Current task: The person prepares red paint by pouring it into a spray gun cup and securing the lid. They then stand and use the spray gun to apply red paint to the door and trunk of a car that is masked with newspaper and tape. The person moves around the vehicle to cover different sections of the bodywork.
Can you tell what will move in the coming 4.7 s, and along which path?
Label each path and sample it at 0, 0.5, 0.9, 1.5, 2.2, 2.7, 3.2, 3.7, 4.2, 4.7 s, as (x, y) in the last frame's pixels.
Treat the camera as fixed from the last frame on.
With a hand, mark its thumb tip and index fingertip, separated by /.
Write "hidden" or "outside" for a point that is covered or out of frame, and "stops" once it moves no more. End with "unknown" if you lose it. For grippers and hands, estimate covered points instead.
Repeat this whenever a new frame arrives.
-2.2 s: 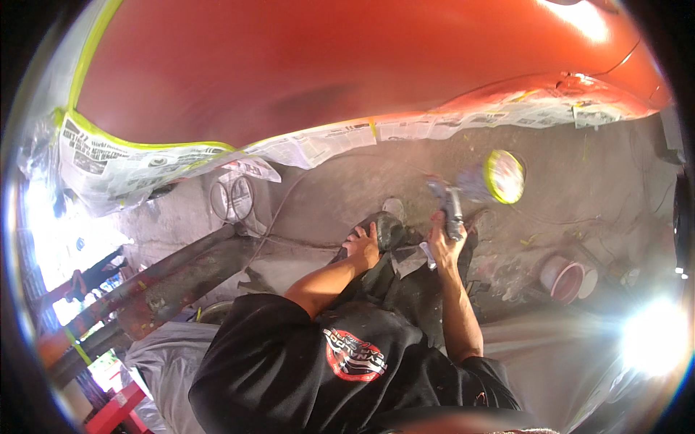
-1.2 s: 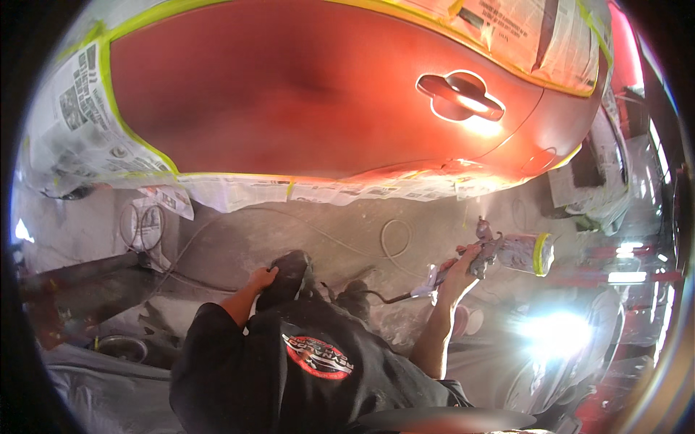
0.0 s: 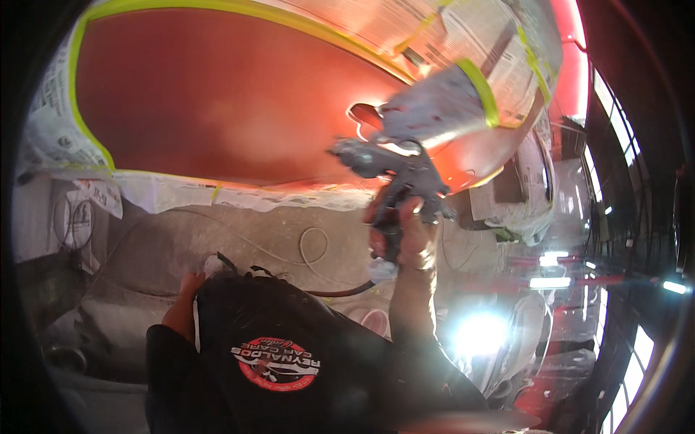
paint spray gun with yellow-taped cup: (413, 146) (504, 206) (490, 207) (527, 214) (513, 216) (476, 235) (421, 234) (446, 251) (397, 246) (293, 245)
dark red air hose: (335, 293) (359, 270) (361, 296) (393, 267) (383, 277) (359, 286) (341, 287) (345, 282) (321, 284) (330, 261)
left hand: (205, 274)/(196, 276) (211, 270)/(201, 270) (204, 266)/(192, 267) (264, 261)/(251, 261) (270, 269)/(255, 268) (277, 269)/(262, 265) (283, 272)/(267, 269) (278, 280)/(259, 277) (280, 300)/(262, 294) (269, 325)/(249, 300)
right hand: (423, 194)/(388, 186) (490, 198)/(480, 202) (489, 221)/(472, 220) (515, 210)/(507, 212) (499, 220)/(491, 223) (461, 237)/(456, 241) (421, 252)/(414, 253) (432, 247)/(429, 247) (386, 261)/(388, 254) (304, 257)/(304, 246)

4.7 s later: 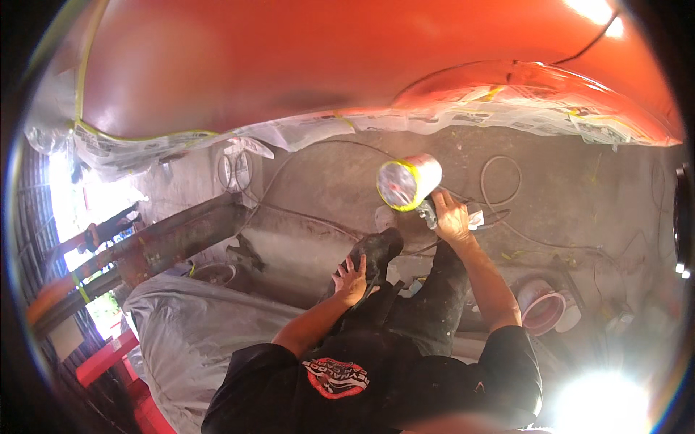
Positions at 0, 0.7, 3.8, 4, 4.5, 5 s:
paint spray gun with yellow-taped cup: (419, 193) (367, 181) (57, 197) (62, 212) (88, 203) (89, 184)
dark red air hose: (494, 220) (432, 228) (124, 151) (139, 196) (128, 214) (108, 202)
left hand: (377, 289)/(362, 255) (353, 270)/(355, 248) (140, 191)/(149, 195) (149, 216)/(152, 214) (117, 243)/(122, 240) (98, 218)/(102, 216)
right hand: (435, 213)/(436, 196) (351, 203)/(360, 203) (45, 218)/(47, 213) (62, 218)/(66, 215) (89, 205)/(93, 204) (90, 189)/(93, 190)

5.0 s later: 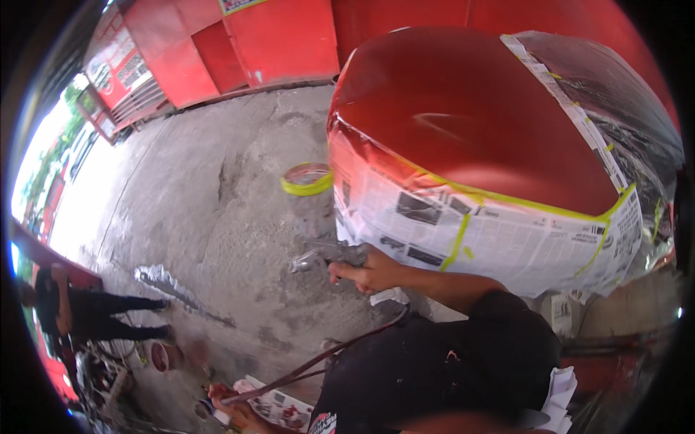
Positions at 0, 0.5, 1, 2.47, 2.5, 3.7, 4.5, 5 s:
paint spray gun with yellow-taped cup: (320, 237) (231, 184) (206, 121) (235, 72) (234, 73) (238, 78) (280, 55) (259, 80)
dark red air hose: (320, 358) (202, 257) (181, 182) (236, 146) (234, 146) (248, 139) (257, 126) (254, 141)
left hand: (221, 399)/(224, 389) (163, 219)/(164, 234) (156, 162)/(158, 174) (247, 119)/(251, 120) (247, 120)/(251, 120) (302, 110)/(305, 113) (329, 114)/(332, 119) (330, 120)/(333, 123)
right hand: (332, 272)/(342, 286) (227, 205)/(234, 214) (198, 132)/(202, 141) (235, 72)/(238, 76) (233, 73)/(236, 77) (242, 76)/(244, 83) (280, 53)/(283, 61) (263, 78)/(265, 83)

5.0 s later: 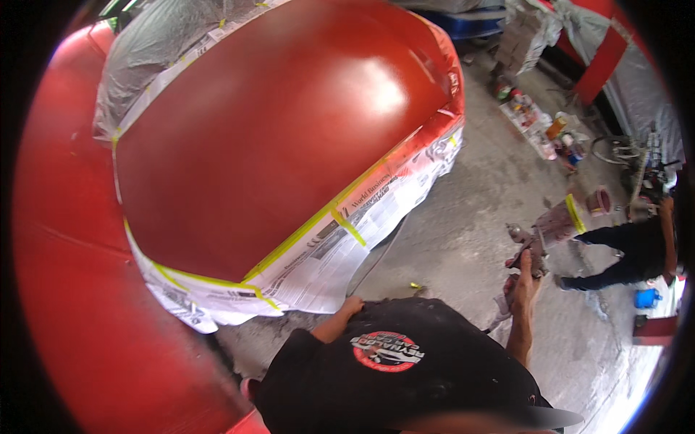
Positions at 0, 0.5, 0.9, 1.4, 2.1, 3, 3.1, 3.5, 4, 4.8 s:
paint spray gun with yellow-taped cup: (541, 237) (548, 160) (537, 83) (516, 58) (510, 45) outside outside outside hidden hidden
dark red air hose: (485, 331) (508, 276) (527, 209) (517, 172) (508, 162) (517, 80) (507, 66) (480, 56) (468, 81) (488, 115)
left hand: (365, 304)/(361, 303) (395, 273)/(389, 274) (425, 249)/(419, 251) (458, 231)/(453, 234) (468, 229)/(462, 235) (495, 173)/(492, 159) (494, 161)/(490, 145) (470, 130)/(467, 123) (433, 195)/(436, 177) (417, 205)/(424, 197)
right hand: (529, 251)/(520, 255) (545, 173)/(535, 181) (537, 91)/(532, 99) (518, 63)/(515, 71) (513, 52)/(509, 59) outside outside outside outside outside

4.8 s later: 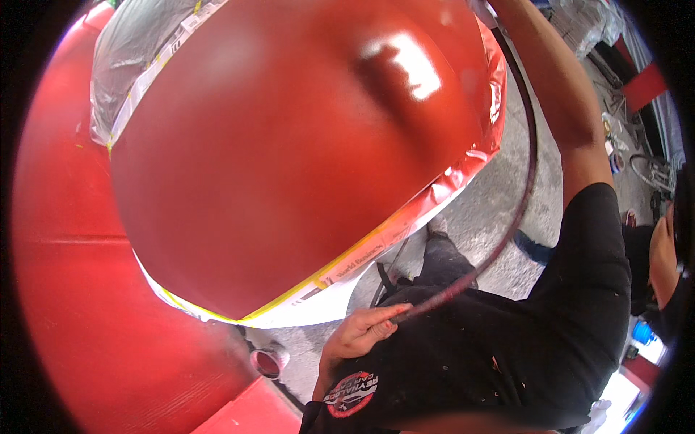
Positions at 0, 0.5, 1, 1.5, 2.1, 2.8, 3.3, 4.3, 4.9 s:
paint spray gun with yellow-taped cup: hidden hidden (514, 68) (521, 91) (527, 117) (509, 247) (579, 190) (562, 81) outside
dark red air hose: (523, 201) (528, 226) (538, 297) (521, 274) (528, 328) (493, 370) (483, 344) (552, 271) (573, 199)
left hand: (391, 324)/(405, 305) (391, 330)/(404, 312) (389, 351)/(406, 339) (384, 336)/(395, 325) (394, 351)/(408, 341) (396, 344)/(408, 336) (384, 331)/(393, 322) (446, 266)/(454, 258) (475, 245)/(482, 235)
right hand: outside outside outside/(434, 9) (541, 34)/(545, 43) (520, 102)/(503, 103) (511, 289)/(499, 283) (557, 204)/(548, 218) (574, 103)/(565, 120) outside/(518, 10)

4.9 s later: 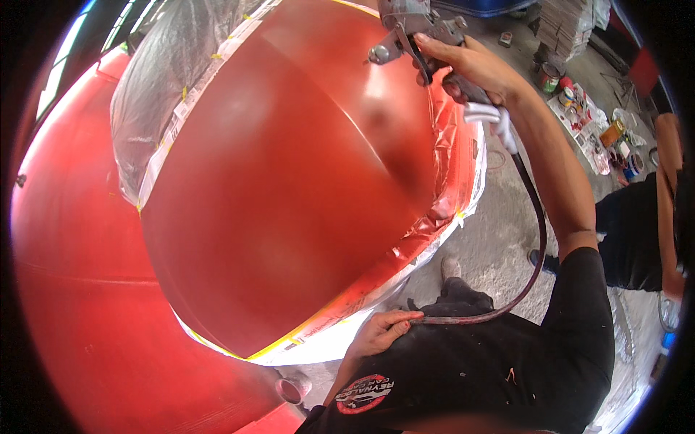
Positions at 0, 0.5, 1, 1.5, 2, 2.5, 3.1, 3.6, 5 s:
paint spray gun with yellow-taped cup: (413, 27) outside outside outside (238, 49) hidden hidden hidden (352, 132)
dark red air hose: (536, 271) (524, 205) (478, 171) (481, 159) (445, 178) (405, 178) (351, 268) (360, 286) (364, 407)
left hand: (407, 325)/(419, 315) (411, 322)/(421, 306) (396, 318)/(406, 300) (396, 322)/(406, 303) (382, 335)/(391, 317) (369, 335)/(376, 318) (311, 374)/(320, 362) (309, 365)/(321, 356) (313, 394)/(323, 389)
right hand: (414, 37)/(426, 65) outside/(359, 20) outside outside/(280, 1) (218, 47)/(230, 55) (271, 21)/(280, 22) (152, 116)/(168, 125) (243, 51)/(275, 48) (341, 165)/(396, 179)

